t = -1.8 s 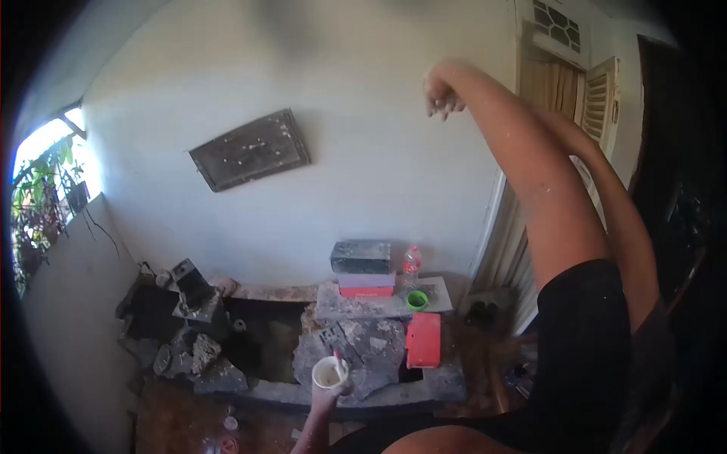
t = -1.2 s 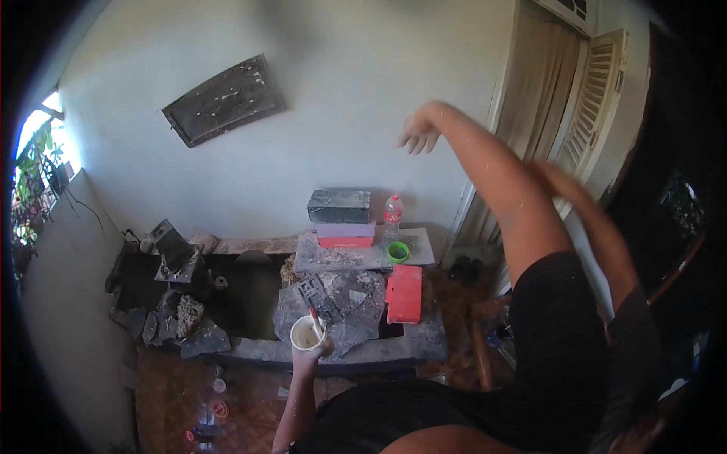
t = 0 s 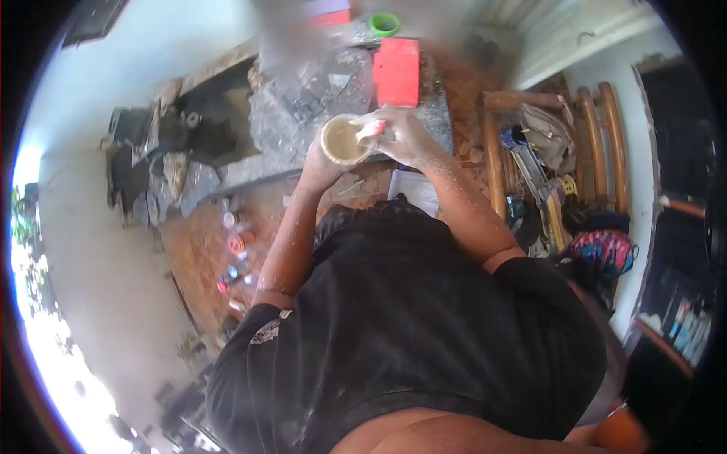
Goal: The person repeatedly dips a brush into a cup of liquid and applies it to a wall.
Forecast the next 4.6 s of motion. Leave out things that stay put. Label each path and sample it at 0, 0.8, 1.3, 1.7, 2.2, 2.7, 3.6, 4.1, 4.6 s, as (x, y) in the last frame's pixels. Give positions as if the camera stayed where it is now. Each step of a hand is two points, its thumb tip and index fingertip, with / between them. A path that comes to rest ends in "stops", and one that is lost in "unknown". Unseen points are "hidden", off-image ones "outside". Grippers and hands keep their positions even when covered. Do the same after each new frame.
white paint cup: (345, 140) (392, 126) (421, 95) (461, 98) (554, 148) (577, 156) (469, 24) outside outside
red-handled paintbrush: (368, 131) (414, 113) (446, 86) (486, 102) (555, 137) (570, 148) (470, 35) outside outside
left hand: (365, 152)/(350, 124) (408, 141)/(398, 107) (433, 116)/(428, 78) (468, 121)/(468, 88) (564, 167)/(558, 137) (587, 175)/(575, 141) (496, 35)/(463, 12) outside outside
right hand: (360, 143)/(357, 122) (424, 110)/(419, 99) (461, 80)/(456, 70) (508, 85)/(503, 84) (602, 145)/(592, 139) (621, 160)/(614, 156) (516, 11)/(513, 14) outside outside

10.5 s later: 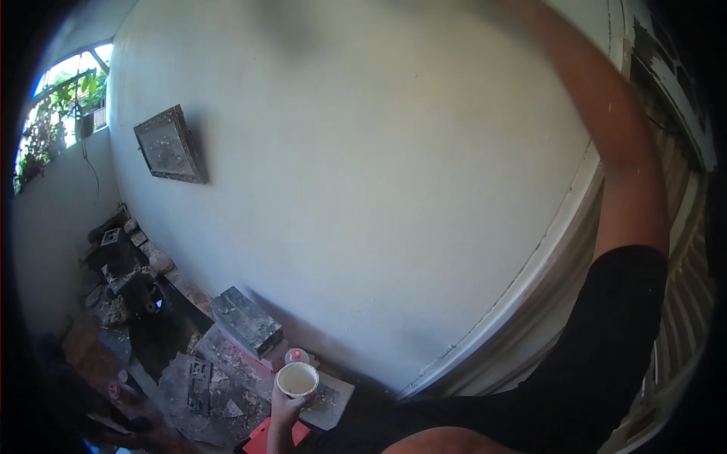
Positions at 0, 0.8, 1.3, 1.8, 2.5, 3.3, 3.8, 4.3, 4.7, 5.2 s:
white paint cup: hidden (263, 382) (197, 414) (206, 425) (223, 411) (236, 404) (252, 400) (245, 405) (240, 408) (235, 405)
red-handled paintbrush: hidden hidden (403, 105) (432, 109) (474, 118) (429, 175) (400, 210) hidden hidden hidden

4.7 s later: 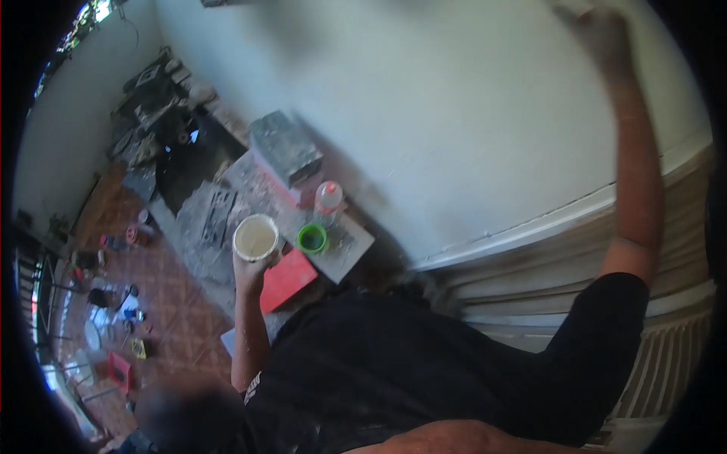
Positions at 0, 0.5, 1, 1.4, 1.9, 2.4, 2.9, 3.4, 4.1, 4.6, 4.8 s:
white paint cup: (256, 238) (251, 235) (291, 212) (324, 200) (338, 186) (310, 204) (284, 220) (300, 201) (264, 239) (255, 273) (250, 279)
red-handled paintbrush: hidden hidden hidden hidden hidden hidden outside outside (335, 108) (271, 265) (265, 280)
left hand: (273, 250)/(260, 229) (269, 251)/(254, 227) (306, 231)/(295, 207) (334, 217)/(326, 190) (353, 203)/(340, 180) unknown

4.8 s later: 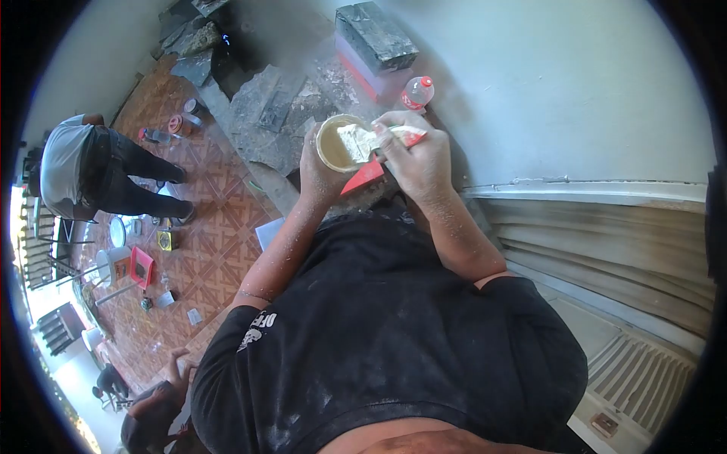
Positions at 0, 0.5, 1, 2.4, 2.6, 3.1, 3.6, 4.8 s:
white paint cup: (343, 143) (334, 152) (335, 150) (460, 88) (466, 78) (456, 82) (453, 86) (439, 86)
red-handled paintbrush: (377, 138) (352, 144) (355, 136) (487, 87) (497, 77) (492, 75) (473, 93) hidden
left hand: (366, 154)/(336, 123) (355, 164)/(325, 130) (358, 160)/(321, 131) (475, 108)/(459, 68) (484, 100)/(471, 61) (464, 104)/(451, 62) (468, 104)/(464, 80) (454, 104)/(440, 72)
right hand: (376, 129)/(379, 125) (357, 136)/(364, 121) (474, 111)/(476, 77) (481, 81)/(482, 81) (497, 71)/(495, 73) (494, 79)/(495, 74) (478, 94)/(474, 88) unknown

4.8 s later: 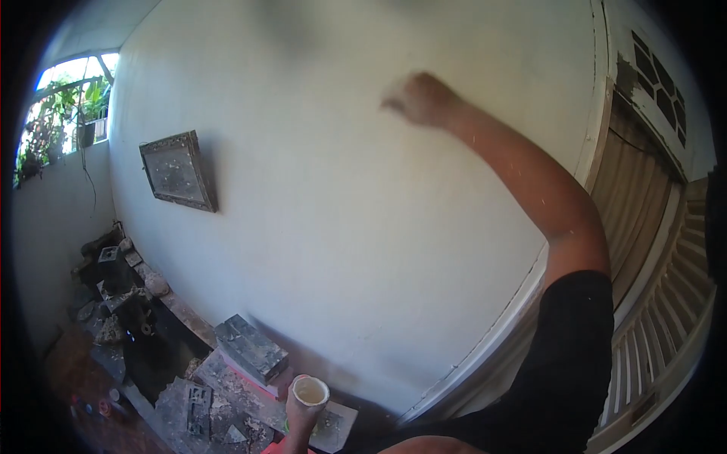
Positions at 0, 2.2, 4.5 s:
right hand: (389, 98)/(390, 95) outside outside

